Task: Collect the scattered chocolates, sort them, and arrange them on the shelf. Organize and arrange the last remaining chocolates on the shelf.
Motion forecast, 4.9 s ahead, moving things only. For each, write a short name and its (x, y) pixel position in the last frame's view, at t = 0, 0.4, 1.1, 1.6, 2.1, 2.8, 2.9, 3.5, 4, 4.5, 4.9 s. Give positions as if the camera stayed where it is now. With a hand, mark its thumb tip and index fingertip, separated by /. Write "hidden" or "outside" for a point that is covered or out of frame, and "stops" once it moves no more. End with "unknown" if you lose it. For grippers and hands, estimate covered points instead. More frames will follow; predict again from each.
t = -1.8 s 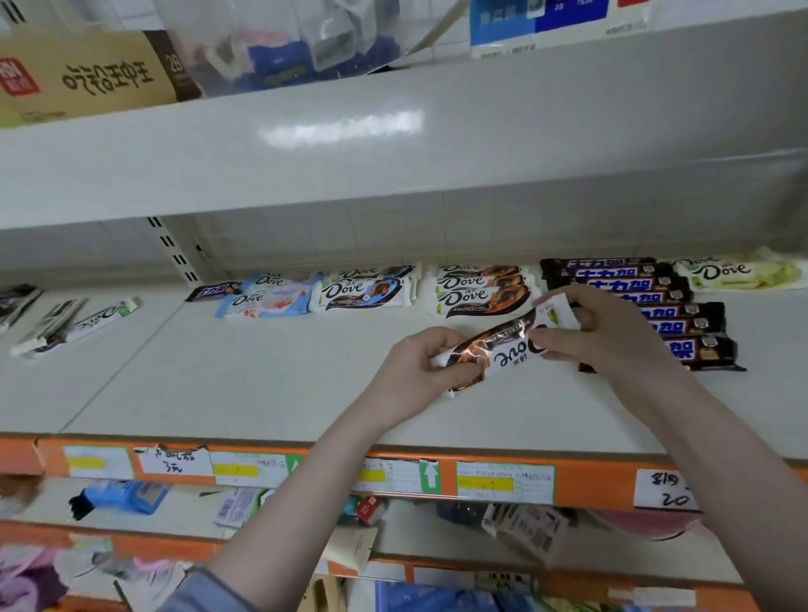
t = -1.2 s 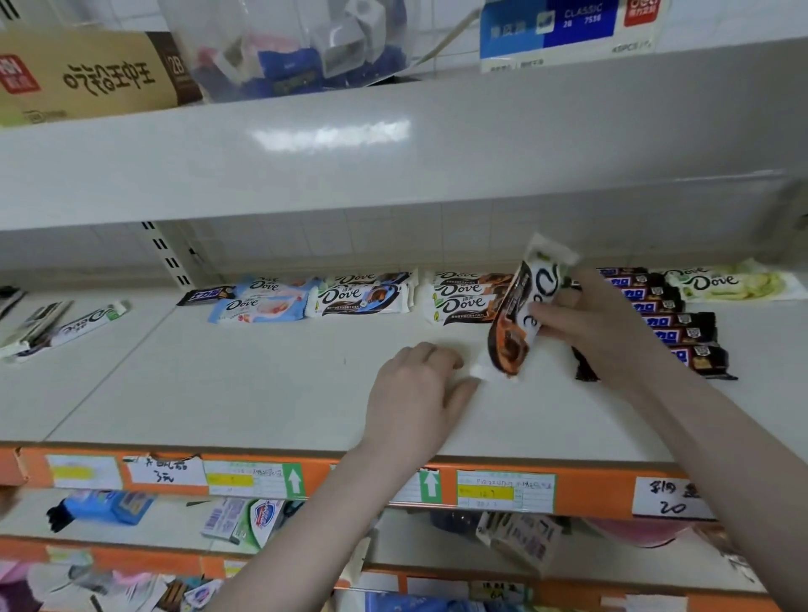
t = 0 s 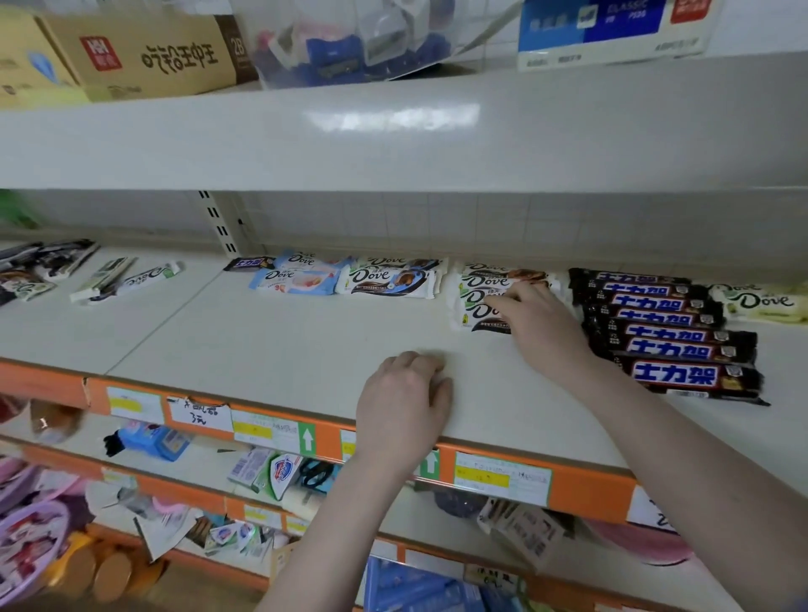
yellow Dove bar: (104, 278) (104, 278) (104, 278) (104, 278) (104, 278) (116, 284) (102, 284) (106, 296) (104, 305) (91, 298) (26, 299)
blue and white Dove bar: (143, 279) (143, 279) (143, 279) (143, 279) (144, 273) (133, 264) (115, 264) (119, 271) (122, 279) (110, 266) (37, 293)
brown and white Dove bar: hidden hidden (25, 284) (25, 284) (25, 284) (34, 284) (40, 284) (38, 279) (49, 310) (43, 304) outside
Snickers bar: hidden hidden outside outside outside (38, 295) (47, 292) (59, 287) (49, 289) (47, 293) outside
left hand: (447, 376)/(441, 362) (351, 392)/(331, 377) outside outside outside (33, 277)/(18, 280) (43, 276)/(20, 275) (52, 283)/(49, 274) (48, 287)/(28, 283) (46, 296)/(41, 288) (0, 284)/outside
right hand: (515, 317)/(485, 297) (454, 350)/(462, 330) (11, 375)/(54, 342) (16, 290)/(49, 272) (84, 285)/(130, 281) (95, 288)/(130, 272) (90, 293)/(105, 283) (90, 300)/(114, 284) (91, 303)/(111, 295) (70, 289)/(98, 277) (18, 290)/(11, 280)

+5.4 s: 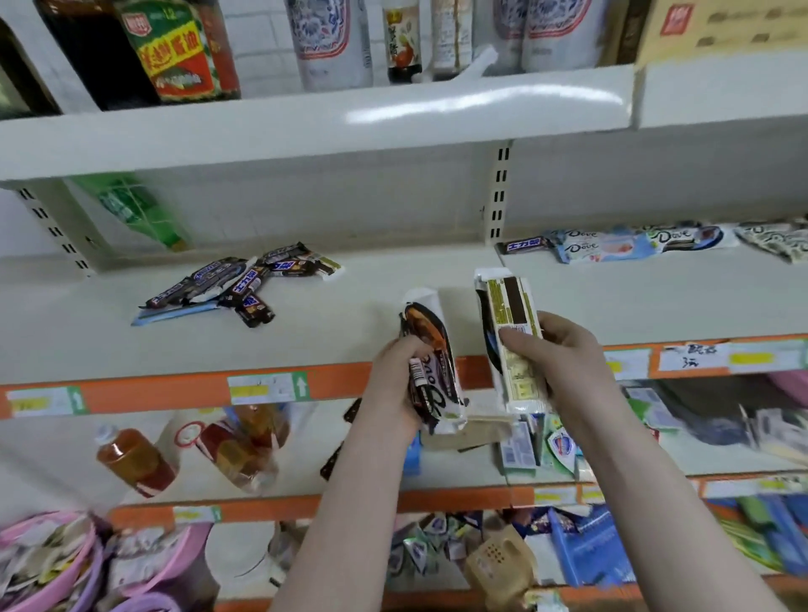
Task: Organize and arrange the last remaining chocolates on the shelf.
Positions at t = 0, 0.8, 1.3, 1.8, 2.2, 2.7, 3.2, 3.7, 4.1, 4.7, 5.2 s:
yellow Dove bar: (515, 343) outside outside outside outside outside outside outside outside outside outside
blue and white Dove bar: (487, 334) outside outside outside outside outside outside outside outside outside outside
brown and white Dove bar: (432, 360) (789, 326) (807, 324) (805, 321) outside outside outside outside outside outside outside
Snickers bar: (415, 375) (801, 335) (801, 311) (799, 302) outside outside outside outside outside outside outside
left hand: (437, 352)/(436, 348) outside/(789, 287) outside (805, 253)/outside outside outside outside outside outside outside outside
right hand: (500, 331)/(494, 320) outside outside outside outside outside outside outside outside outside outside

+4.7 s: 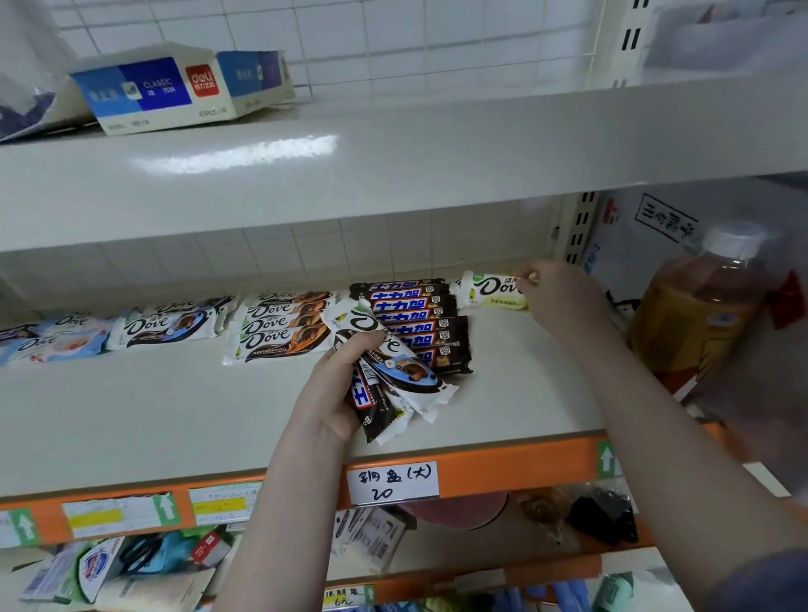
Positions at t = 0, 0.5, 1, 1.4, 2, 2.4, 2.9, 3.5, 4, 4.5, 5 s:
blue and white Dove bar: (395, 358) (403, 365) (402, 367) (402, 368) (354, 364) (223, 372) (151, 352) (181, 342) (152, 347) stops
brown and white Dove bar: (390, 410) (395, 412) (394, 414) (387, 410) (279, 387) (70, 438) outside outside outside outside outside
Snickers bar: (365, 394) (372, 399) (370, 398) (366, 396) (271, 412) (69, 451) outside outside outside outside outside
left hand: (391, 337)/(396, 339) (396, 342)/(397, 345) (394, 341)/(394, 344) (395, 341)/(390, 338) (294, 347)/(293, 355) (99, 411)/(99, 409) outside outside/(13, 412) outside/(38, 402) outside/(29, 425) (18, 469)/(20, 432)
right hand: (524, 273)/(520, 274) (507, 294)/(497, 287) (511, 312)/(499, 297) (473, 306)/(464, 299) (369, 378)/(362, 370) (203, 384)/(229, 383) (138, 351)/(124, 363) (171, 334)/(164, 331) (125, 342)/(129, 339) (28, 398)/(24, 373) (50, 426)/(52, 391)

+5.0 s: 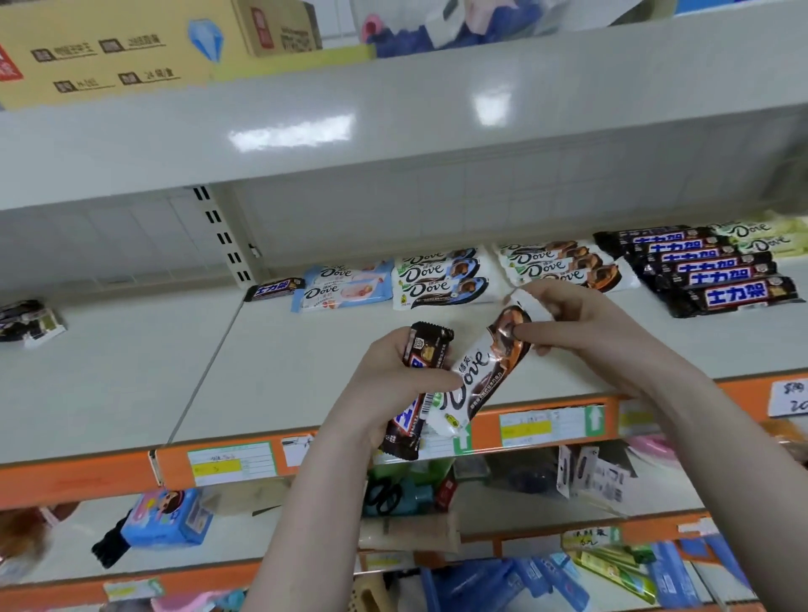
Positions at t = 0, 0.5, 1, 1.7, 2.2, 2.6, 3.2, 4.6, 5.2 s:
brown and white Dove bar: (486, 361) (625, 329) (588, 294) (569, 297) (577, 295) (593, 294) stops
Snickers bar: (414, 391) (544, 362) (558, 358) (547, 356) (559, 350) (506, 370) (232, 366) (232, 328) (251, 289)
left hand: (460, 382)/(451, 350) (579, 326)/(562, 320) (548, 307)/(554, 315) (540, 314)/(536, 309) (548, 314)/(561, 305) (486, 331)/(501, 325) (202, 327)/(223, 321) (204, 355)/(203, 351) (206, 388)/(206, 383)
right hand: (508, 338)/(500, 306) (659, 308)/(655, 299) (620, 280)/(610, 265) (606, 281)/(599, 273) (619, 281)/(612, 272) (566, 310)/(550, 303) (280, 344)/(269, 356) (233, 335)/(241, 319) (244, 278)/(239, 273)

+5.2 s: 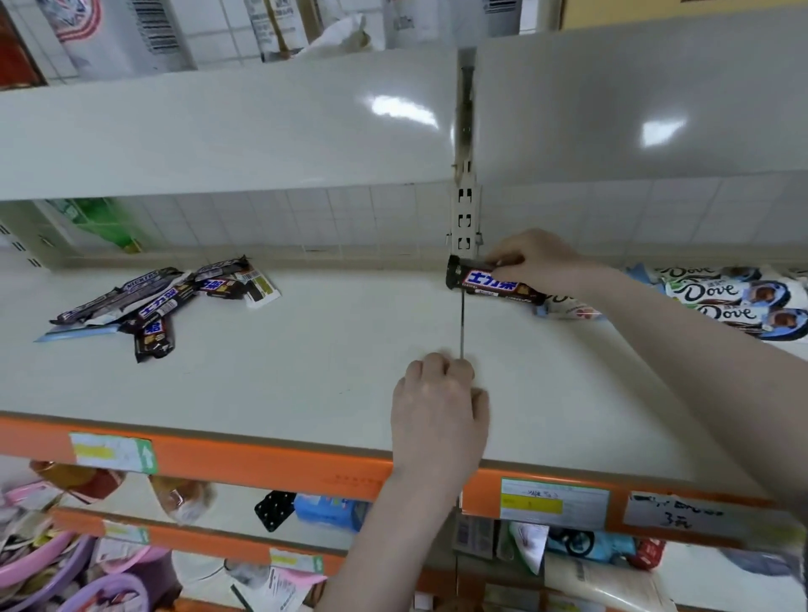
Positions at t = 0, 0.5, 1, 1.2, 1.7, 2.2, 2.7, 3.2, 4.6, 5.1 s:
Snickers bar: (495, 283) (482, 298) (490, 294) (561, 304) outside outside outside outside hidden hidden
left hand: (472, 394)/(464, 387) (474, 394)/(470, 386) (474, 404)/(469, 390) (521, 418)/(509, 401) outside outside outside outside (319, 540)/(271, 512) (95, 377)/(61, 354)
right hand: (494, 271)/(480, 263) (496, 279)/(482, 278) (487, 301)/(494, 280) (554, 313)/(566, 292) outside outside outside outside (464, 456)/(468, 398) (205, 334)/(226, 303)

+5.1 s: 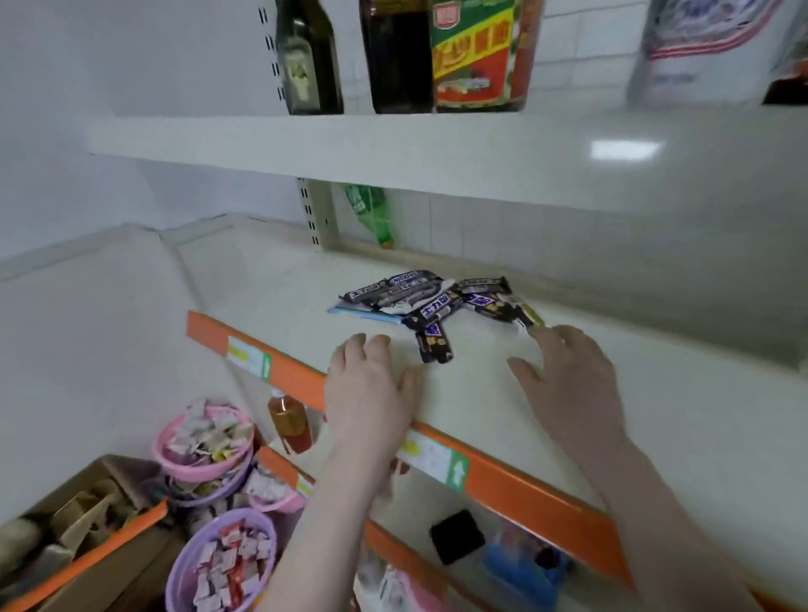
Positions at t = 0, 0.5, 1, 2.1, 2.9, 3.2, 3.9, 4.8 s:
Snickers bar: (482, 285) (482, 285) (486, 286) (487, 339) (542, 360) (559, 378) outside outside
brown and white Dove bar: (521, 313) (505, 294) (516, 302) (524, 366) (584, 405) (610, 434) outside hidden
bunch of chocolate bars: (407, 294) (411, 287) (409, 302) (417, 301) (410, 347) (438, 366) (582, 591) outside
left hand: (408, 368)/(381, 336) (426, 294)/(389, 280) (427, 307)/(419, 302) (421, 316)/(415, 298) (428, 339)/(420, 332) (477, 364)/(462, 348) (688, 594)/(643, 527) unknown
right hand: (516, 358)/(531, 330) (486, 294)/(510, 293) (496, 296)/(521, 304) (479, 354)/(498, 350) (550, 382)/(554, 370) (569, 414)/(578, 388) outside unknown

